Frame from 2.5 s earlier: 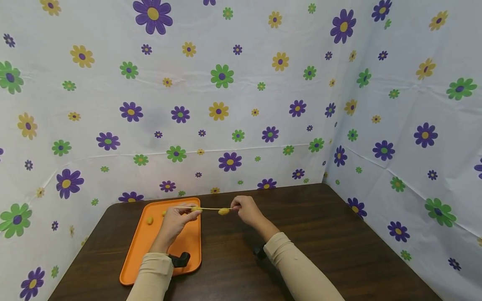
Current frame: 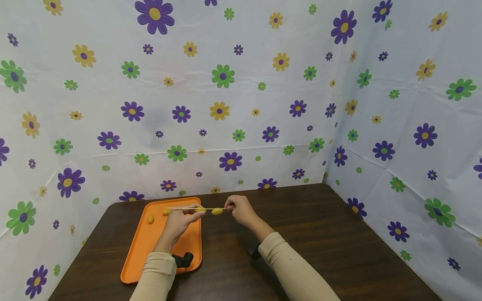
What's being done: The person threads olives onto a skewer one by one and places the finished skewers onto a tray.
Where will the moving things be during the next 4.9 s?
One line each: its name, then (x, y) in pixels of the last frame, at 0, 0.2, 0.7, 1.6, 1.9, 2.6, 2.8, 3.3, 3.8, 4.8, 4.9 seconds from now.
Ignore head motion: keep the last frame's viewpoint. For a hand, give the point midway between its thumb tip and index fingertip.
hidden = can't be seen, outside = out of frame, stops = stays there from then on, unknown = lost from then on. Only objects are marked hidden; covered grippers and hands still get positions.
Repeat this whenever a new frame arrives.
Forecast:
wooden skewer: (199, 208) (198, 208) (197, 209) (198, 207) (209, 203) (216, 200) (216, 200) (214, 204) (216, 204) stops
green olive: (217, 212) (216, 211) (215, 211) (216, 209) (225, 207) (233, 205) (234, 205) (233, 208) (234, 208) (239, 206) (238, 207)
green olive: (200, 210) (201, 210) (202, 210) (205, 208) (214, 205) (222, 203) (223, 204) (221, 207) (223, 207) (227, 205) (227, 206)
green olive: hidden hidden hidden hidden (178, 220) (178, 220) (178, 220) (182, 221) (180, 217) (187, 204) (188, 204)
left hand: (202, 211) (202, 211) (203, 211) (199, 213) (176, 214) (170, 220) (170, 221) (177, 227) (178, 221) (188, 206) (188, 207)
right hand: (227, 211) (225, 211) (224, 211) (225, 209) (234, 207) (242, 205) (242, 206) (241, 208) (242, 208) (247, 205) (246, 206)

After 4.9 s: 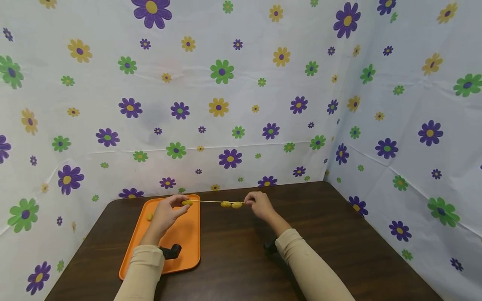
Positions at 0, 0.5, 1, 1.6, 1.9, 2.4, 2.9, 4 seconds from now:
wooden skewer: (218, 201) (219, 204) (218, 205) (216, 205) (215, 205) (212, 207) (210, 206) (208, 207)
green olive: (237, 205) (239, 206) (238, 208) (235, 208) (235, 209) (232, 209) (229, 209) (227, 210)
green olive: (226, 204) (227, 205) (227, 208) (224, 207) (224, 208) (220, 209) (217, 209) (215, 209)
green olive: (187, 202) (187, 204) (191, 206) (190, 205) (191, 206) (193, 208) (196, 208) (201, 208)
left hand: (187, 205) (188, 206) (191, 209) (189, 208) (191, 209) (192, 210) (195, 210) (202, 210)
right hand: (245, 204) (246, 206) (247, 206) (244, 207) (243, 208) (240, 209) (239, 209) (236, 210)

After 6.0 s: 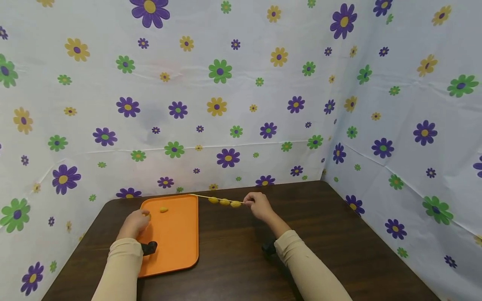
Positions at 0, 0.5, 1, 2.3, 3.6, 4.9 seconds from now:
wooden skewer: (218, 199) (216, 201) (214, 201) (211, 206) stops
green olive: (213, 201) (211, 202) (211, 203) (208, 208) stops
green olive: (148, 217) (152, 219) (152, 217) (177, 207) (179, 207) (184, 208)
left hand: (144, 216) (149, 223) (151, 219) (176, 210) (178, 208) (183, 209)

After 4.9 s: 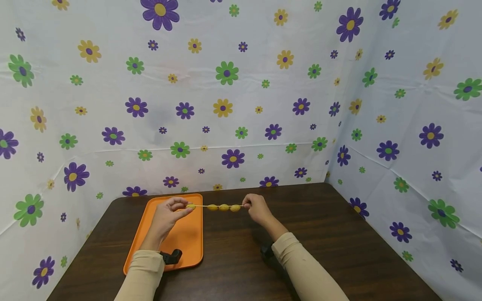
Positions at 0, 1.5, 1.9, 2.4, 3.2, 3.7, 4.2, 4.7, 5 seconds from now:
wooden skewer: (216, 206) (212, 208) (212, 208) (217, 204) (226, 201) (228, 201) (226, 203) stops
green olive: (235, 208) (231, 210) (231, 210) (237, 207) (244, 205) (245, 204) (244, 206) stops
green olive: (224, 207) (219, 210) (219, 210) (226, 206) (233, 203) (235, 203) (233, 205) stops
green olive: (212, 207) (208, 210) (208, 210) (214, 205) (222, 202) (224, 202) (223, 204) (220, 206) (220, 207)
green olive: (191, 207) (194, 209) (196, 209) (204, 204) (212, 201) (214, 201) (213, 203) stops
left hand: (188, 207) (194, 209) (194, 210) (184, 209) (161, 206) (162, 209) (163, 209) (166, 214) (173, 213)
right hand: (245, 208) (240, 210) (240, 210) (245, 207) (252, 206) (254, 205) (252, 206) stops

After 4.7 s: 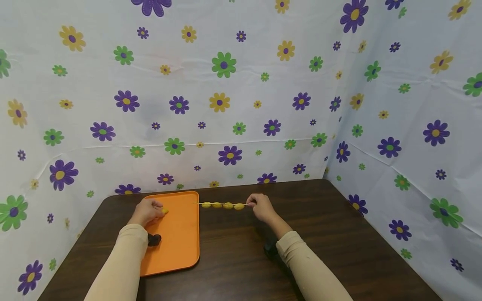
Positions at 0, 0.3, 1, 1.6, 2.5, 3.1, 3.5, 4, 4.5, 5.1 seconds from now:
wooden skewer: (221, 204) (221, 204) (216, 207) (214, 210) (212, 210) (211, 211) (210, 211) (209, 211) (204, 215) (188, 213)
green olive: (239, 207) (239, 207) (235, 209) (233, 210) (232, 209) (231, 211) (231, 211) (229, 212) (224, 217) (201, 217)
green olive: (228, 206) (228, 206) (224, 208) (222, 210) (221, 210) (220, 211) (219, 212) (217, 213) (212, 216) (191, 215)
green olive: (217, 205) (217, 206) (212, 209) (211, 211) (209, 211) (207, 212) (207, 213) (205, 214) (200, 216) (183, 213)
green olive: (206, 205) (207, 205) (201, 209) (200, 211) (198, 212) (196, 213) (196, 214) (194, 214) (190, 216) (175, 211)
green olive: (164, 212) (170, 208) (178, 209) (181, 212) (185, 214) (185, 215) (185, 215) (184, 215) (180, 215) (169, 209)
left hand: (160, 214) (168, 213) (176, 213) (179, 216) (183, 217) (184, 219) (184, 219) (183, 218) (173, 215) (157, 215)
right hand: (247, 206) (247, 206) (244, 208) (243, 210) (243, 209) (242, 210) (241, 210) (238, 211) (233, 218) (208, 220)

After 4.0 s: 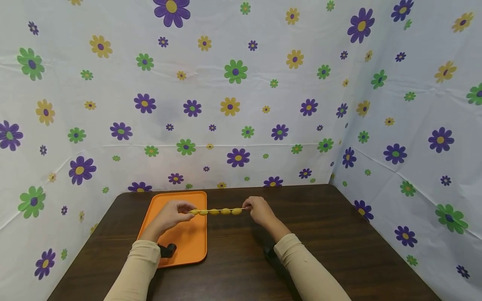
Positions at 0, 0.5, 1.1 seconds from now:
wooden skewer: (218, 210) (213, 213) (197, 211)
green olive: (236, 212) (232, 216) (210, 216)
green olive: (225, 212) (221, 215) (200, 213)
green olive: (214, 212) (209, 214) (193, 211)
green olive: (203, 212) (199, 213) (186, 209)
green olive: (194, 212) (190, 213) (179, 206)
left hand: (193, 215) (183, 212) (169, 211)
right hand: (245, 211) (241, 217) (216, 218)

